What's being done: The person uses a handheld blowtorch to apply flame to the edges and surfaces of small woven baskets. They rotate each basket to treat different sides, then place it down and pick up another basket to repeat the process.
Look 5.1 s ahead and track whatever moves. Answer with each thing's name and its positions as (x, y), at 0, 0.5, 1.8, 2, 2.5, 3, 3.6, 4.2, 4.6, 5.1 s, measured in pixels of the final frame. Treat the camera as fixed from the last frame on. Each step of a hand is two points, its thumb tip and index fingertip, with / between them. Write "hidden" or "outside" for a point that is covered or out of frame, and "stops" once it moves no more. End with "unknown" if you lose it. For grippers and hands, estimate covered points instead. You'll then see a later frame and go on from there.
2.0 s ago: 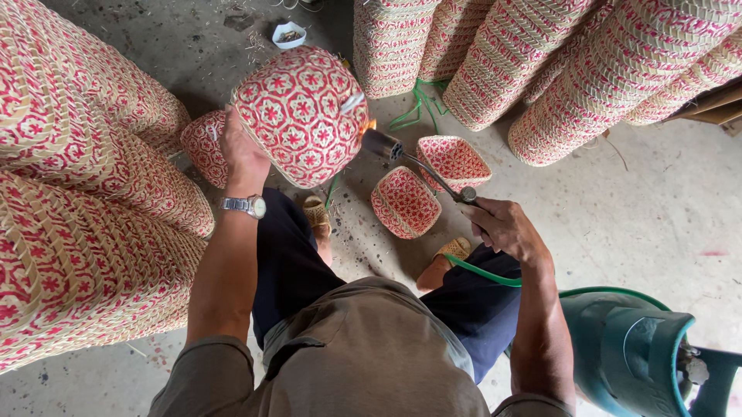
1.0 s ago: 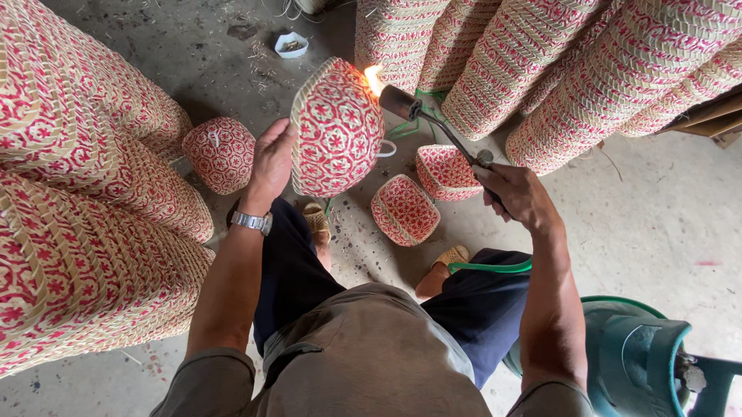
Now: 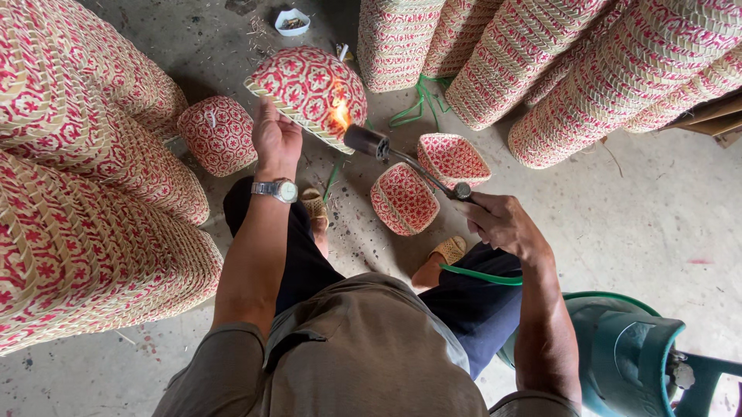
handheld gas blowtorch: (423, 171) (456, 155) (439, 93) (403, 81) (400, 105) (461, 107) (462, 121) (389, 164) (386, 166) (382, 168)
red patterned woven basket: (308, 97) (316, 89) (326, 88) (342, 94) (356, 105) (375, 131) (399, 191) (378, 136) (353, 113) (319, 96)
left hand: (261, 94)/(268, 85) (243, 81)/(257, 73) (347, 170)/(356, 159) (355, 177)/(361, 166) (371, 186)/(377, 172) (410, 197)/(419, 180) (354, 160)/(336, 164) (339, 167)/(334, 152) (328, 164)/(320, 151) (316, 157)/(300, 141)
right hand: (461, 205)/(456, 208) (484, 183)/(479, 204) (463, 135)/(464, 133) (442, 128)/(441, 123) (427, 152)/(439, 154) (438, 157)/(448, 173) (464, 172)/(479, 178) (410, 197)/(412, 187) stops

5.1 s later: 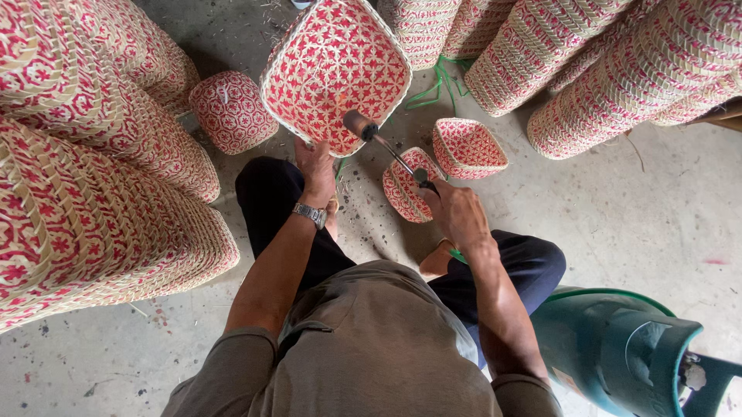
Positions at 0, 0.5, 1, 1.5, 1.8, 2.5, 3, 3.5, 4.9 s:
handheld gas blowtorch: (398, 156) (415, 156) (424, 144) (456, 146) (471, 142) (470, 142) (459, 129) (409, 158) (531, 152)
red patterned woven basket: (335, 76) (314, 69) (314, 70) (331, 74) (343, 73) (355, 81) (373, 106) (389, 115) (389, 158)
left hand: (328, 140)/(312, 123) (321, 134)/(302, 116) (329, 141)/(311, 125) (325, 136)/(312, 120) (309, 114)/(311, 107) (308, 103)/(315, 94) (328, 120)/(335, 116) (343, 127)/(350, 124) (370, 184)/(367, 166)
right hand: (423, 190)/(425, 181) (434, 203)/(439, 196) (441, 194)/(447, 193) (477, 191)/(478, 185) (492, 191)/(492, 188) (487, 188)/(488, 192) (474, 178)/(475, 176) (426, 189)/(433, 186) (530, 200)/(518, 226)

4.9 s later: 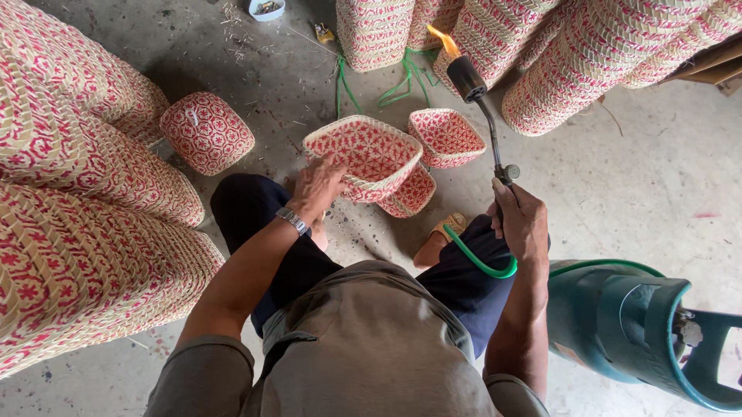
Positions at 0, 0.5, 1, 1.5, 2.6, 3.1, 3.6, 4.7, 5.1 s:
handheld gas blowtorch: (493, 133) (383, 150) (387, 144) (419, 153) (428, 148) (433, 132) (436, 114) (438, 104) (446, 103)
red patterned woven basket: (363, 158) (337, 106) (342, 106) (314, 107) (288, 94) (280, 100) (222, 102) (186, 136) (191, 131)
left hand: (348, 185)/(342, 168) (334, 174)/(348, 159) (334, 179)/(348, 164) (298, 122)/(297, 124) (215, 115)/(244, 95) (211, 127)/(234, 108) (177, 145)/(189, 122) (180, 172)/(192, 170) (191, 156)/(193, 179)
right hand: (498, 181)/(491, 207) (409, 187)/(411, 177) (405, 173)/(419, 176) (459, 192)/(453, 194) (466, 192)/(463, 202) (462, 176)/(461, 197) (454, 158)/(454, 186) (458, 139)/(459, 148) (469, 139)/(472, 152)

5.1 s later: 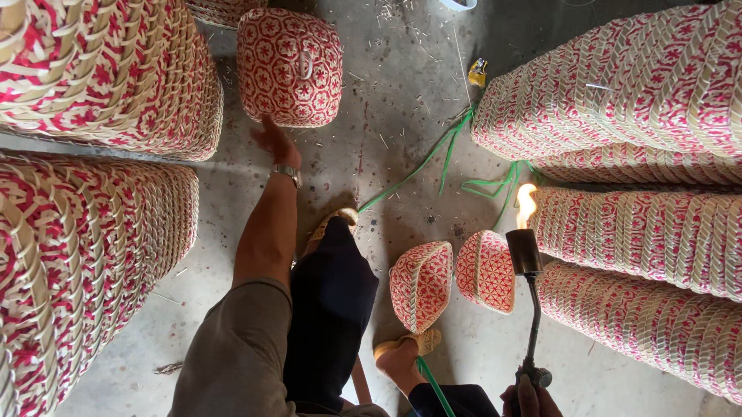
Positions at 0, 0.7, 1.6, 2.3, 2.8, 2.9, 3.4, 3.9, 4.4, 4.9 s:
handheld gas blowtorch: (537, 317) hidden (525, 309) (533, 318) (543, 318) (544, 319) (521, 355) (531, 373) outside outside
red patterned woven basket: (290, 67) (289, 70) (291, 77) (314, 74) stops
red patterned woven basket: (421, 285) (421, 285) (421, 285) (421, 285) (411, 275) (409, 269) (465, 212) (478, 251) (491, 236) (486, 217)
left hand: (266, 100)/(244, 112) (305, 66)/(295, 41) (307, 93)/(287, 46) (428, 258)/(426, 228) (394, 281)/(382, 266) (389, 276)/(382, 263) (417, 249)/(424, 240) (421, 284)/(429, 267) (421, 255)/(419, 232) (413, 218)/(429, 184)

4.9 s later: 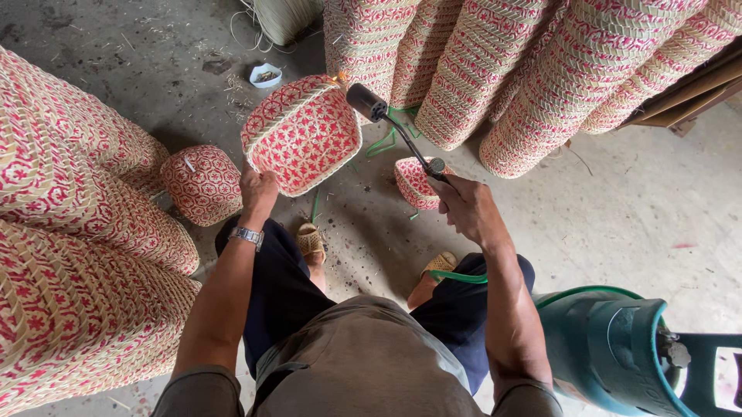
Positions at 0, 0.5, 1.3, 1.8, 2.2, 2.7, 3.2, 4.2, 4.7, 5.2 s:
handheld gas blowtorch: (409, 139) (412, 142) (402, 172) (396, 153) (437, 148) (466, 136) (429, 144) (370, 187) (356, 188) (402, 172)
red patterned woven basket: (301, 134) (292, 125) (290, 116) (325, 137) (344, 155) (386, 191) (387, 234) (347, 174) (331, 179) (335, 176)
left hand: (269, 170)/(261, 150) (256, 159)/(249, 141) (275, 171)/(276, 159) (312, 189)/(315, 181) (342, 206)/(348, 198) (340, 255)/(345, 258) (338, 216)/(327, 207) (311, 203)/(311, 196) (305, 205)/(296, 189) (305, 203)/(302, 191)
right hand: (433, 181)/(437, 203) (440, 180)/(446, 207) (433, 205)/(431, 216) (419, 196)/(421, 200) (413, 200)/(425, 213) (448, 188)/(462, 196) (434, 195)/(457, 201) (393, 227)/(398, 219) (391, 225)/(393, 214) (422, 210)/(427, 208)

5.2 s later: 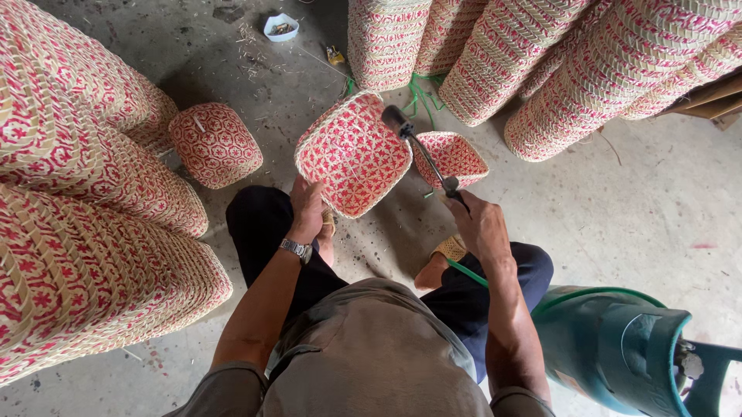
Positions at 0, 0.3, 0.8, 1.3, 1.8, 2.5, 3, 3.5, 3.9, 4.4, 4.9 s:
handheld gas blowtorch: (428, 158) (398, 155) (386, 160) (385, 168) (383, 170) (391, 173) (418, 173) (435, 156) (433, 162) (454, 156) (458, 184)
red patterned woven basket: (354, 154) (360, 151) (367, 141) (349, 121) (339, 115) (333, 120) (315, 96) (321, 102) (329, 118) (329, 117) (312, 96)
left hand: (319, 180)/(316, 166) (328, 182)/(325, 171) (332, 176)/(327, 163) (319, 166)/(308, 154) (312, 166)/(298, 148) (312, 173)/(294, 157) (297, 155)/(270, 139) (285, 140)/(280, 128) (286, 131)/(282, 116) (277, 105)/(271, 98) (297, 60)/(301, 30)
right hand: (446, 200)/(451, 198) (422, 196)/(426, 184) (411, 202)/(415, 196) (405, 204)/(413, 193) (403, 202)/(410, 193) (417, 211)/(422, 199) (444, 220)/(447, 217) (455, 203)/(457, 207) (453, 201)/(454, 203) (475, 203)/(475, 225) (485, 226)/(481, 247)

